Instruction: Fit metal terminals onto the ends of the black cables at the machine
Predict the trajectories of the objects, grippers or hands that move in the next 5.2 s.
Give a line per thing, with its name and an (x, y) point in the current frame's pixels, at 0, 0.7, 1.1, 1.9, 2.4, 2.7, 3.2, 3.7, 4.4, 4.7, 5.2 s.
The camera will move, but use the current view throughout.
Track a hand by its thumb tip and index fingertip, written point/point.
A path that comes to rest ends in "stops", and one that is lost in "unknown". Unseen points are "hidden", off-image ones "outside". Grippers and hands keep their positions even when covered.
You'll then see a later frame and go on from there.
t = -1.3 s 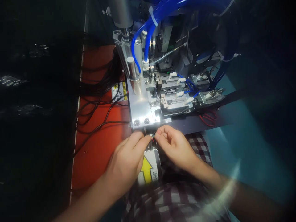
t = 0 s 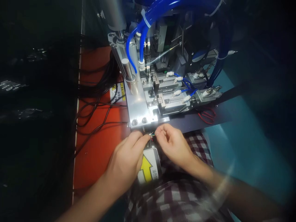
right hand: (156, 134)/(157, 137) (156, 136)/(157, 138) (158, 135)/(156, 138) (152, 131)/(155, 136) (155, 131)/(159, 139) (152, 140)/(154, 145) (155, 136)/(157, 141) stops

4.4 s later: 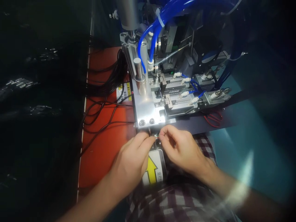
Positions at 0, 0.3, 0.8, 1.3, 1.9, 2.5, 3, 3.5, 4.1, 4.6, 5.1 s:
right hand: (162, 137)/(161, 141) (161, 136)/(160, 140) (161, 136)/(161, 140) (161, 136)/(162, 141) (161, 133)/(162, 139) (160, 135)/(161, 139) (161, 136)/(159, 133) (161, 136)/(159, 138) stops

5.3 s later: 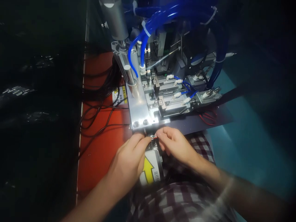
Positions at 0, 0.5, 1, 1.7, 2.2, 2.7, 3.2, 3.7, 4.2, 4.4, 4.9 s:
left hand: (142, 146)/(152, 140) (137, 147)/(146, 141) (137, 147)/(146, 140) (138, 146)/(146, 140) (138, 147)/(146, 140) (137, 147)/(146, 140) stops

